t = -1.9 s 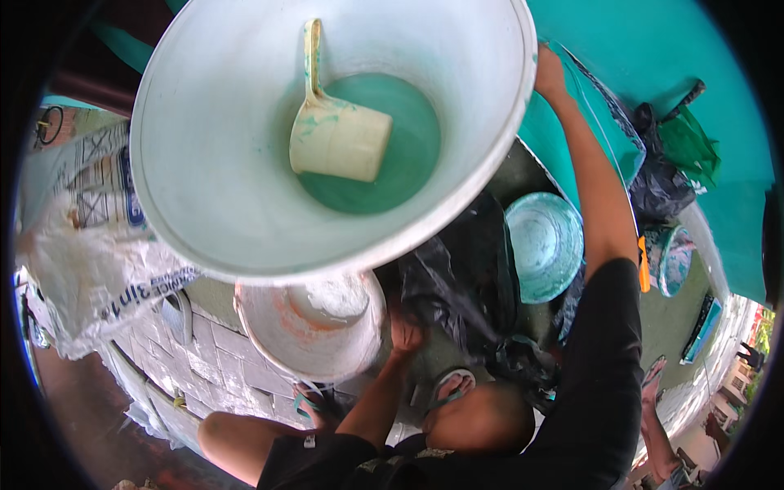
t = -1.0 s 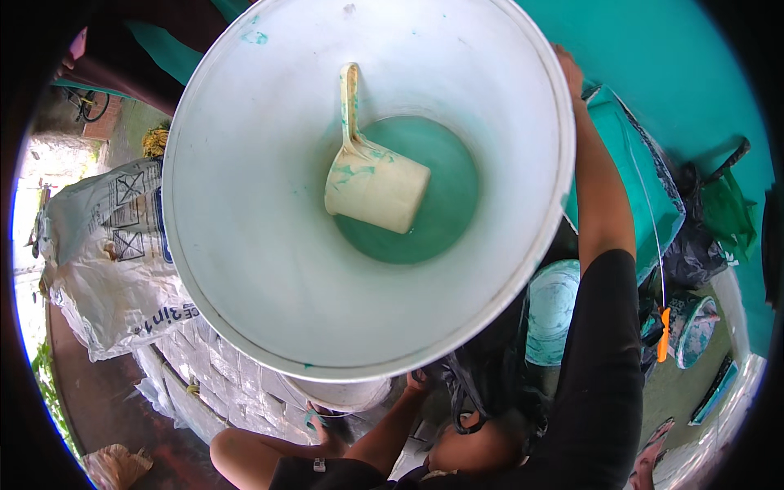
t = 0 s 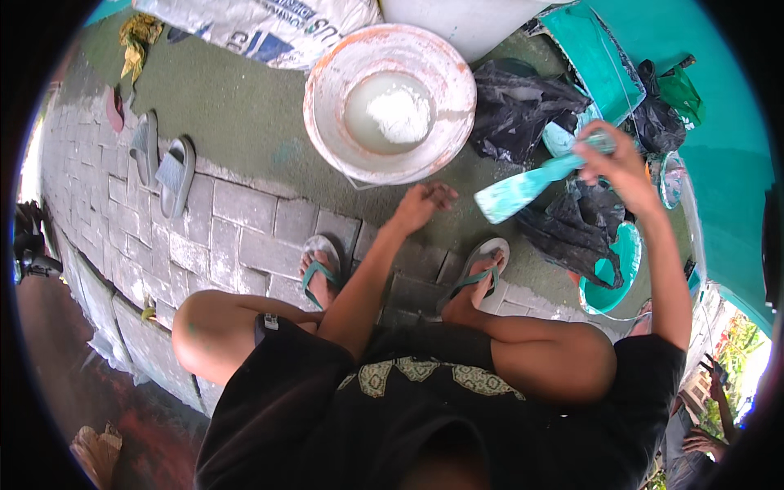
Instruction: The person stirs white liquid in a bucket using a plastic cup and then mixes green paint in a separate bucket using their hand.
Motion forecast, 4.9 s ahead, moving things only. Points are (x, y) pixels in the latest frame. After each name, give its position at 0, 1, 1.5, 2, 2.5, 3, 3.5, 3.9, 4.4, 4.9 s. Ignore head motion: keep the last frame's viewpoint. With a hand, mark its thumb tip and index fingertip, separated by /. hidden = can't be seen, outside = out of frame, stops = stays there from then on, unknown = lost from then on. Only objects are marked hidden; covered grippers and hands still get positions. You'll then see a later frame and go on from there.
teal putty knife: (543, 176) (473, 207) (485, 113) (445, 109) (434, 127) (421, 126) (407, 105) (430, 115) (412, 128) (409, 80)
left hand: (442, 193)/(450, 196) (242, 109)/(258, 114) (300, 94)/(328, 88) (315, 98)/(330, 89) (315, 99)/(328, 89) (315, 99)/(328, 88) (314, 100)/(327, 88) (316, 102)/(326, 90) (317, 100)/(327, 88) (322, 98)/(333, 82)
right hand: (574, 146)/(578, 144) (491, 228)/(491, 217) (528, 134)/(523, 116) (464, 110)/(465, 98) (454, 126)/(452, 119) (436, 130)/(431, 115) (424, 112)/(422, 102) (446, 115)/(445, 104) (427, 132)/(427, 123) (444, 82)/(427, 75)

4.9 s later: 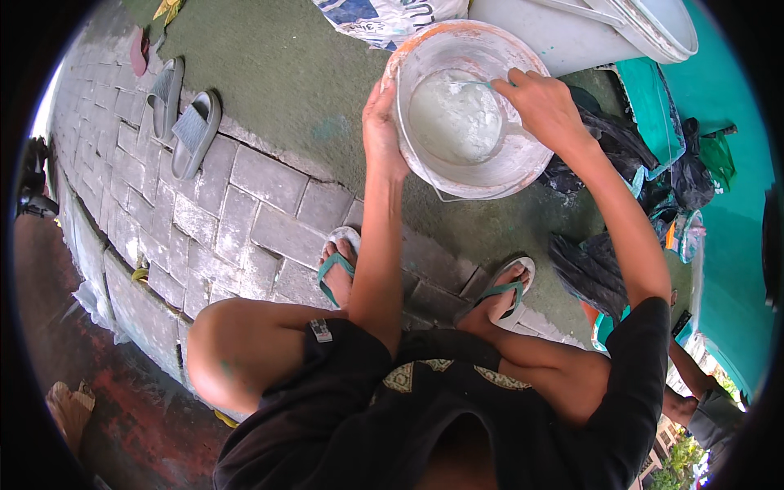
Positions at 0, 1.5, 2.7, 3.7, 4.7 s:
teal putty knife: (485, 86) (483, 140) (493, 144) (495, 107) (488, 105)
right hand: (521, 99)/(505, 86) (508, 152)/(494, 138) (510, 154)/(497, 141) (521, 118)/(507, 103) (502, 113)/(495, 100)

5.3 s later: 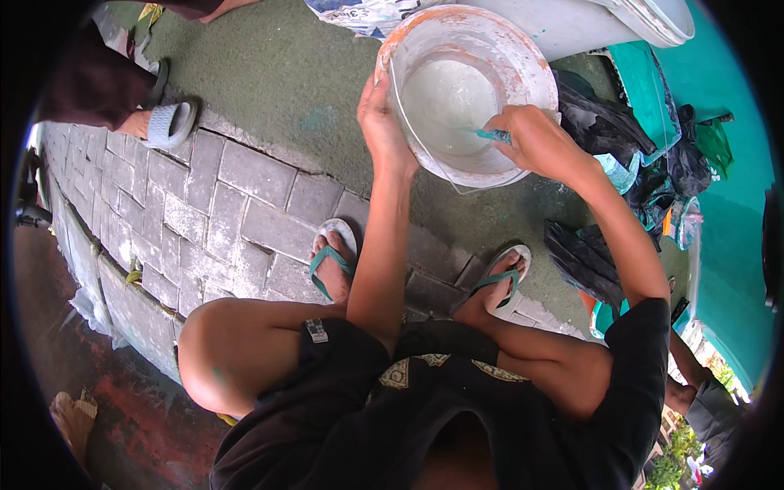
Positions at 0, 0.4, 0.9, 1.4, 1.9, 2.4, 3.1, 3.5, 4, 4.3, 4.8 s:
teal putty knife: (488, 134) (476, 124) (476, 76) (494, 121) (478, 85) (478, 134) (474, 100) (491, 138) (460, 84) (496, 74) (503, 87)
right hand: (502, 144)/(494, 127) (488, 131)/(479, 117) (488, 83)/(483, 71) (507, 130)/(505, 117) (487, 93)/(484, 81) (492, 140)/(490, 129) (484, 110)/(483, 99) (503, 146)/(498, 131) (467, 89)/(465, 76) (506, 78)/(505, 69) (518, 79)/(528, 75)

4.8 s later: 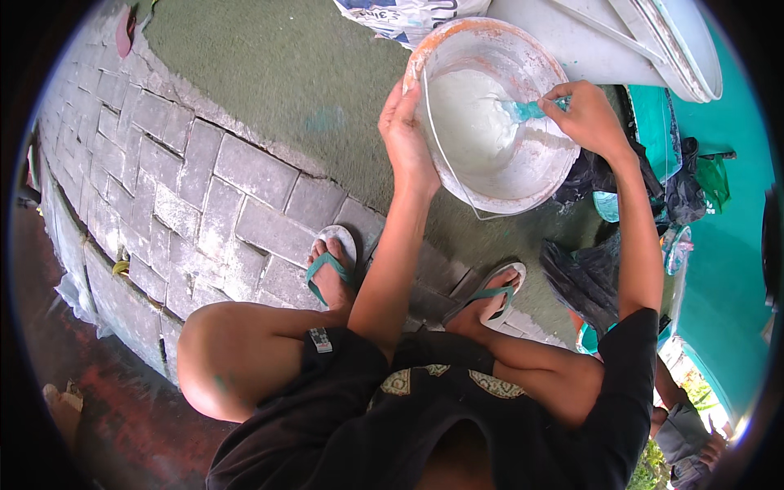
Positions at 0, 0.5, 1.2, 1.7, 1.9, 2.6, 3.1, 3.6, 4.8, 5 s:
teal putty knife: (526, 110) (477, 84) (495, 117) (508, 119) (509, 150) (493, 95) (500, 169) (486, 90) (491, 162) (489, 174)
left hand: (413, 87)/(424, 68) (411, 91)/(422, 75) (377, 67)/(391, 58) (378, 69)/(398, 67) (378, 71)/(401, 69) (373, 72)/(399, 71) (374, 74)/(400, 73) (372, 73)/(396, 73) stops
right hand: (543, 105)/(551, 101) (479, 91)/(480, 81) (505, 125)/(501, 114) (518, 130)/(520, 120) (515, 159)/(518, 149) (498, 105)/(501, 95) (506, 176)/(506, 164) (494, 102)/(496, 91) (500, 174)/(500, 160) (495, 184)/(496, 170)

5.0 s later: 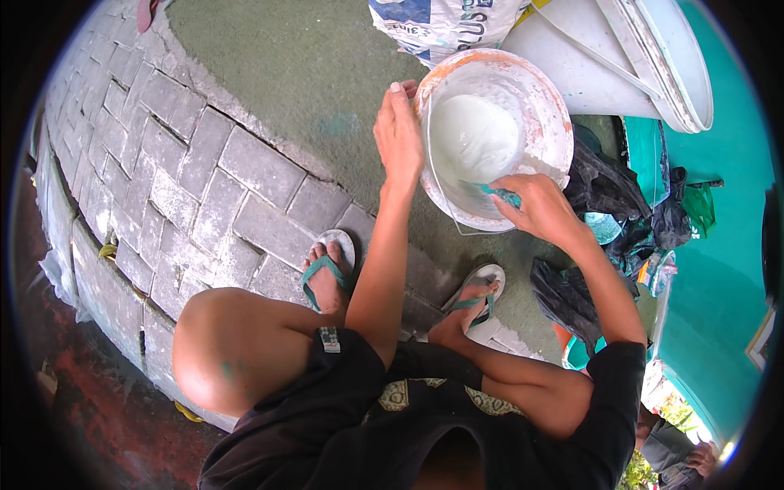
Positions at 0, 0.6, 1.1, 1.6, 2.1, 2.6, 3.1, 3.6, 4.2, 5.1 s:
teal putty knife: (490, 190) (491, 127) (490, 189) (490, 119) (488, 170) (503, 141) (477, 169) (502, 155) (522, 142) (510, 128)
small orange-stained white bucket: (492, 140) (491, 139) (490, 140) (492, 140) (490, 140) (491, 139) (487, 139) (487, 139) (507, 150) (510, 149)
left hand: (391, 85)/(410, 86) (390, 84)/(408, 84) (386, 85)/(407, 86) (389, 84)/(410, 86) (387, 85)/(407, 86) (387, 85)/(408, 86) (382, 84)/(407, 86) (384, 85)/(406, 93) (434, 93)/(455, 98) (439, 96)/(461, 93)
right hand: (496, 199)/(497, 187) (494, 137)/(498, 125) (495, 196)/(496, 184) (492, 128)/(494, 116) (491, 169)/(496, 165) (503, 152)/(509, 140) (481, 177)/(484, 166) (501, 163)/(507, 154) (531, 140)/(529, 135) (510, 141)/(514, 131)

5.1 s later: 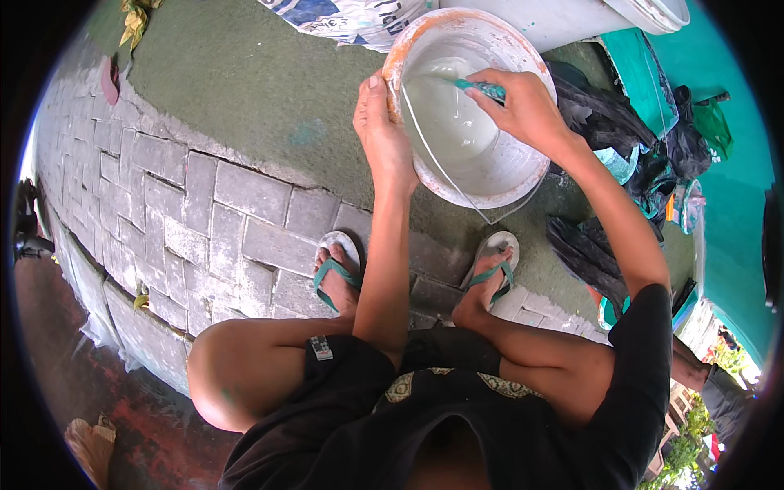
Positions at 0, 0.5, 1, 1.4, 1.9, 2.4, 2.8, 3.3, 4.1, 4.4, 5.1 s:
teal putty knife: (469, 86) (451, 135) (468, 92) (469, 150) (446, 112) (463, 123) (479, 110) (446, 109) (472, 160) (469, 141) (469, 91)
small orange-stained white bucket: (468, 108) (460, 108) (455, 108) stops
left hand: (372, 79)/(398, 67) (357, 84)/(382, 73) (352, 84)/(379, 78) (345, 86)/(372, 82) stops
right hand: (472, 99)/(476, 88) (461, 142)/(461, 131) (474, 108)/(472, 92) (479, 156)/(478, 143) (456, 126)/(458, 113) (473, 132)/(471, 118) (488, 119)/(490, 107) (452, 119)/(455, 109) (481, 169)/(480, 154) (474, 150)/(470, 137) (472, 101)/(472, 87)

